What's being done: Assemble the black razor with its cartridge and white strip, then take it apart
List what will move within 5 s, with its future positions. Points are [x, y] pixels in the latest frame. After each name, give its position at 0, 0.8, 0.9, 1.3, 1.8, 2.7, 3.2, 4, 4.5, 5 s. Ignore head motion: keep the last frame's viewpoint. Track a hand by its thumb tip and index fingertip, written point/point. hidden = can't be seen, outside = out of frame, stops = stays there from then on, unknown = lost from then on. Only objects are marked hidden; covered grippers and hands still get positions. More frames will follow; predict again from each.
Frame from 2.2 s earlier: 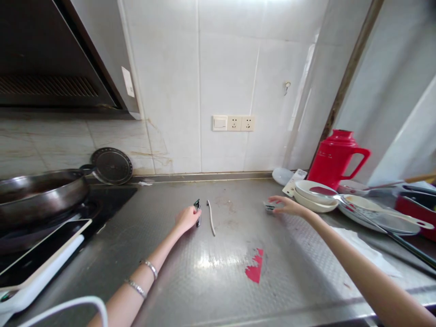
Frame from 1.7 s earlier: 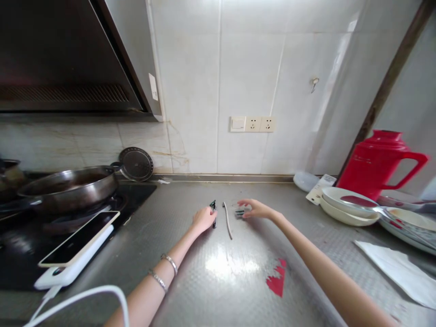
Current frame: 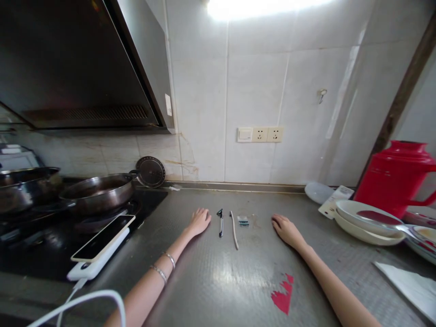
black razor handle: [221, 224] [221, 224] [221, 224] [221, 224] [221, 224] [210, 215] stops
small teal razor cartridge: [219, 212] [219, 212] [219, 212] [219, 212] [220, 211] [213, 203] [215, 204] [255, 206] stops
left hand: [210, 216]/[209, 213] [209, 218]/[209, 214] [209, 218]/[209, 214] [209, 213]/[209, 214] [224, 220]/[218, 219] [212, 206]/[214, 211] [213, 204]/[216, 214] [213, 204]/[213, 216] [213, 203]/[214, 214] [210, 204]/[215, 212]

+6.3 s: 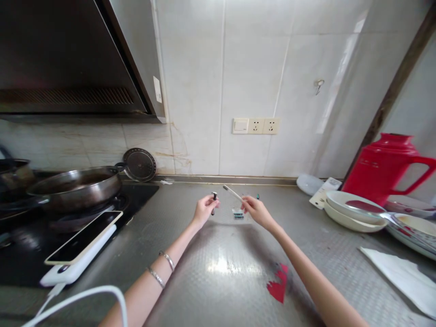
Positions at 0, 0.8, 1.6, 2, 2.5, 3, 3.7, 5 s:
black razor handle: [214, 203] [217, 205] [218, 207] stops
left hand: [219, 201]/[218, 200] [223, 207]/[222, 206] [225, 209]/[222, 207] [226, 209]/[226, 207] stops

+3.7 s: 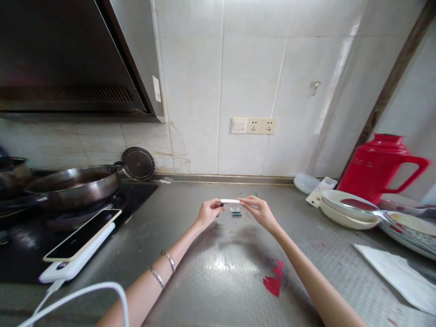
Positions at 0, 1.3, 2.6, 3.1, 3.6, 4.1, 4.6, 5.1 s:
black razor handle: [219, 207] [219, 205] [211, 202] [213, 200] stops
white toothbrush: [238, 202] [242, 201] [236, 199] [231, 205] [230, 207] [229, 207] [227, 211] [229, 214]
left hand: [226, 210]/[225, 207] [226, 208]/[224, 206] [216, 198]/[213, 199] [215, 200]/[216, 206] [217, 202]/[217, 208] stops
right hand: [243, 204]/[238, 200] [245, 203]/[240, 199] [236, 204]/[233, 195] [230, 207]/[228, 198] [228, 209]/[227, 201] [228, 210]/[229, 203] [227, 214]/[227, 206] [230, 217]/[230, 208]

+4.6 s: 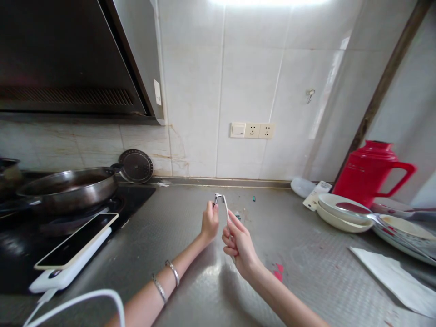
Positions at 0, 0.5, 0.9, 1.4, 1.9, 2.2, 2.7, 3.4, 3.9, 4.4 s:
black razor handle: [215, 203] [216, 203] [217, 203] [218, 203] [221, 204] [216, 203] [218, 204] [227, 211] [227, 218] [227, 218]
white toothbrush: [228, 214] [230, 218] [230, 218] [231, 215] [231, 216] [228, 209] [250, 201] [244, 206] stops
left hand: [217, 205]/[218, 211] [218, 206]/[219, 213] [219, 206]/[219, 213] [220, 206]/[221, 212] [223, 209]/[223, 211] [219, 205]/[220, 210] [224, 204]/[220, 208] [233, 209]/[230, 217] [231, 209]/[232, 221] [231, 210]/[231, 221]
right hand: [228, 218]/[228, 209] [231, 220]/[230, 212] [231, 221]/[231, 211] [231, 218]/[233, 208] [229, 221]/[229, 212] [231, 216]/[225, 209] [251, 195]/[252, 210] [245, 199]/[247, 213] [244, 202]/[246, 216] [244, 203]/[245, 216]

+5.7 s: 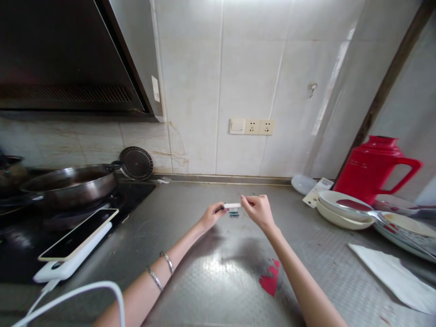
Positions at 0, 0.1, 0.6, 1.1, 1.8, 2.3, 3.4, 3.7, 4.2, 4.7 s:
white toothbrush: [242, 205] [246, 204] [247, 205] [241, 207] [229, 208] [227, 218] [234, 207] [238, 194] [237, 202] [235, 201]
left hand: [229, 209]/[229, 213] [229, 210]/[229, 213] [226, 211]/[226, 212] [227, 214]/[228, 216] [226, 204]/[223, 209] [229, 207]/[226, 210] [225, 204]/[223, 209] [223, 203]/[222, 209] stops
right hand: [244, 197]/[252, 211] [246, 197]/[255, 211] [245, 198]/[254, 211] [241, 198]/[250, 212] [228, 204]/[226, 214] [226, 214]/[225, 228] [233, 203]/[230, 210] [236, 190]/[238, 203] [230, 196]/[236, 211] [232, 195]/[236, 209]

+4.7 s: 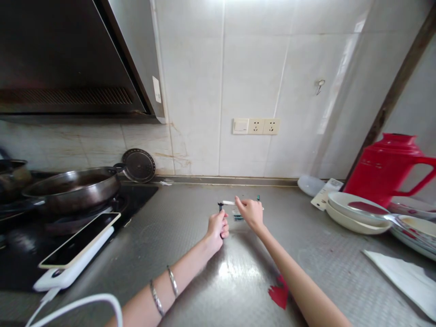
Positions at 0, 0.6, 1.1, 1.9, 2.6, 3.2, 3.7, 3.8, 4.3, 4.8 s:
white toothbrush: [240, 204] [245, 207] [244, 208] [245, 208] [248, 207] [245, 198] [243, 213] [238, 217] [235, 233] [234, 234]
right hand: [237, 198]/[242, 213] [240, 200]/[246, 214] [240, 201]/[245, 214] [242, 201]/[246, 214] [243, 200]/[247, 214] [244, 197]/[244, 201] [240, 203]/[242, 215] [238, 209]/[241, 219] [235, 223]/[236, 226] [245, 212]/[243, 213]

